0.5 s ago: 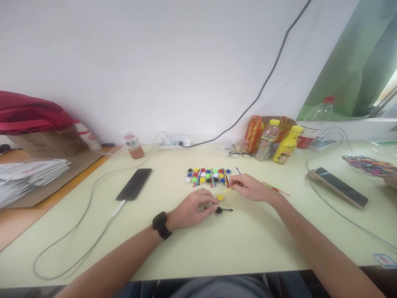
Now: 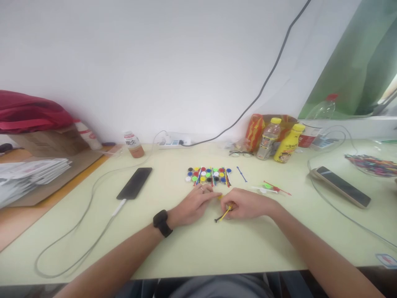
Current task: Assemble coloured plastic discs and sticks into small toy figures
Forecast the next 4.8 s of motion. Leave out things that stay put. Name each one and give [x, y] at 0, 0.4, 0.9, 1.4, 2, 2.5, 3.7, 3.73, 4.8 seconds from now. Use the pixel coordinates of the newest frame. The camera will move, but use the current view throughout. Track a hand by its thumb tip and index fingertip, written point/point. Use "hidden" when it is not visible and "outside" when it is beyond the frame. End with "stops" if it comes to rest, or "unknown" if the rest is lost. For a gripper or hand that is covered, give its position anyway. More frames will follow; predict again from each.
black disc-and-stick toy: [228, 209] [252, 194] [253, 192] [255, 190] stops
yellow plastic disc: [220, 197] [216, 202] [217, 204] stops
yellow plastic stick: [226, 212] [250, 190] [233, 189] [216, 200] [213, 203] hidden [216, 205] stops
left hand: [210, 200]/[223, 197] [215, 206]/[220, 203] [217, 207]/[216, 199] [207, 199]/[206, 206] [212, 209]/[220, 204] [215, 213]/[218, 212] [209, 193]/[214, 189] stops
right hand: [229, 217]/[227, 217] [256, 197]/[256, 196] [234, 189]/[236, 193] [219, 201]/[219, 197] [221, 207]/[220, 201] [220, 206]/[221, 203] [244, 174]/[244, 177] [245, 174]/[244, 175] [247, 172]/[245, 171]

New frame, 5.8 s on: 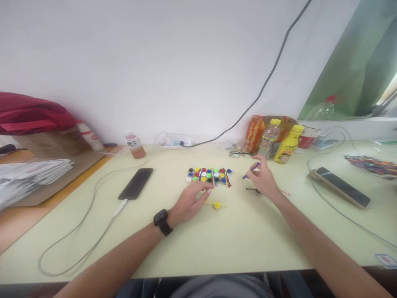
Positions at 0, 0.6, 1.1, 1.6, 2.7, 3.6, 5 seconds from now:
yellow plastic disc: [216, 205] [216, 205] [216, 205] [216, 205] [246, 191] hidden [255, 187]
blue plastic stick: [251, 171] [243, 170] [240, 171] [239, 171] [240, 192] [237, 171] [216, 200]
blue plastic disc: [229, 171] [229, 171] [229, 171] [229, 171] [229, 171] [229, 171] [215, 204]
left hand: [209, 192]/[214, 189] [209, 192]/[214, 189] [209, 192]/[214, 189] [209, 192]/[215, 190] [206, 188]/[211, 188] [208, 190]/[212, 189] [217, 210]/[220, 195]
right hand: [248, 172]/[252, 160] [245, 174]/[244, 173] [246, 176]/[239, 176] [245, 175]/[238, 175] [248, 196]/[247, 198] [247, 177]/[239, 177] [225, 195]/[222, 197]

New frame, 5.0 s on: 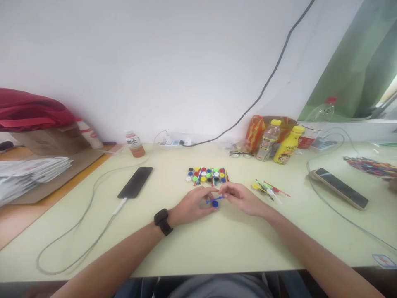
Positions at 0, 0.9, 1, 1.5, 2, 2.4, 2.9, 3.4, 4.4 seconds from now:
blue plastic stick: [216, 199] [218, 207] [218, 207] [219, 212] [220, 224] [220, 212] [219, 198] [214, 200] [215, 200]
blue plastic disc: [215, 204] [216, 205] [215, 205] [219, 212] [225, 225] [214, 209] [216, 199] stops
left hand: [216, 209]/[220, 194] [218, 213]/[214, 210] [218, 214]/[214, 210] [211, 198]/[213, 190] [210, 194]/[213, 188] [217, 208]/[217, 201] [216, 202]/[213, 204] [217, 205]/[216, 201] [213, 198]/[214, 189]
right hand: [225, 195]/[221, 197] [219, 205]/[220, 202] [220, 204]/[220, 203] [225, 186]/[235, 202] [222, 245]/[217, 229] [216, 211]/[214, 209] [215, 204]/[216, 202] [218, 203]/[217, 203] [220, 194]/[220, 190]

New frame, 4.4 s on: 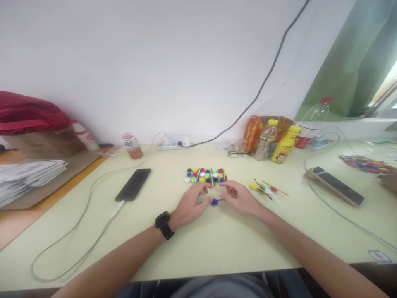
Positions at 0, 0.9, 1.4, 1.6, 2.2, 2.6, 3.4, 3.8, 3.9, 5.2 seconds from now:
black disc-and-stick toy: [260, 191] hidden hidden hidden hidden hidden [235, 226] [221, 234] [220, 234] [220, 227]
yellow plastic disc: [253, 186] hidden hidden hidden [254, 187] [256, 198] [234, 232] [220, 242] [219, 242] [216, 232]
yellow plastic stick: [256, 189] hidden hidden hidden hidden [253, 197] [231, 232] [217, 244] [216, 244] [214, 234]
green disc-and-stick toy: [262, 187] [262, 187] [262, 187] hidden hidden hidden hidden [232, 225] [231, 225] [230, 218]
left hand: [212, 198]/[213, 190] [202, 187]/[210, 182] [207, 190]/[210, 184] [208, 190]/[210, 184] [201, 185]/[211, 186] [207, 193]/[214, 188] [207, 188]/[212, 184] stops
right hand: [219, 195]/[219, 191] [229, 187]/[234, 193] [231, 204]/[235, 199] [239, 190]/[244, 197] [261, 195]/[254, 184] [271, 205]/[260, 195] [245, 232]/[232, 227] [228, 239]/[216, 234] [228, 238]/[217, 234] [225, 228]/[216, 227]

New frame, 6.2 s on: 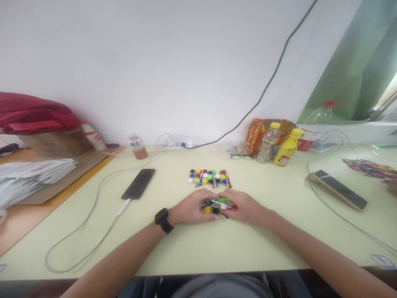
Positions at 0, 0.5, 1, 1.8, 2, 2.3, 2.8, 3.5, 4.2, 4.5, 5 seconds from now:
yellow plastic disc: [207, 210] [208, 208] [204, 204] stops
yellow plastic stick: [207, 209] [208, 208] [208, 207] [206, 205] [207, 205] [201, 201] stops
white disc-and-stick toy: [223, 206] [228, 207] [228, 206] [228, 205] [233, 205] stops
clear plastic bag: hidden hidden hidden hidden hidden [237, 150] [231, 149] [236, 140] [217, 183] [220, 180] [214, 158]
left hand: [219, 220]/[224, 200] [217, 220]/[222, 199] [213, 214]/[219, 200] [212, 214]/[214, 198] [214, 215]/[215, 198] [215, 212]/[216, 198] [212, 198]/[217, 191] [209, 157]/[210, 148] [212, 170]/[210, 171] [211, 164]/[208, 168] [202, 151]/[200, 156]
right hand: [225, 211]/[219, 201] [229, 213]/[225, 198] [228, 211]/[224, 197] [231, 212]/[228, 201] [233, 204]/[231, 196] [239, 173]/[237, 169] [232, 155]/[231, 151] [249, 140]/[248, 138] [227, 167]/[227, 168] [227, 162]/[228, 163] [225, 169]/[218, 151]

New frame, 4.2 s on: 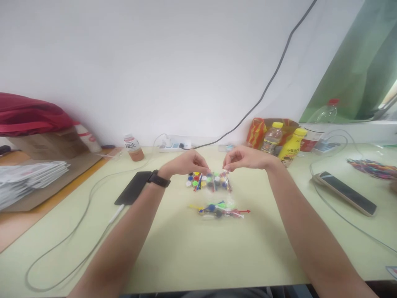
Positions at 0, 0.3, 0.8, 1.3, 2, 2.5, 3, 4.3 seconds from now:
clear plastic bag: [216, 189] [219, 184] [212, 160] [217, 169] [218, 169] [218, 166] [222, 168] [210, 156]
left hand: [210, 173]/[208, 174] [210, 167]/[206, 171] [200, 152]/[197, 158] [202, 156]/[202, 159] [200, 165]/[200, 170] [198, 176]/[196, 177] [219, 190]/[230, 150] [210, 170]/[208, 139]
right hand: [226, 170]/[227, 171] [226, 164]/[227, 166] [224, 172]/[216, 152] [230, 171]/[222, 164] [234, 172]/[225, 164] [235, 169]/[227, 161] [227, 170]/[216, 158] [213, 153]/[217, 142]

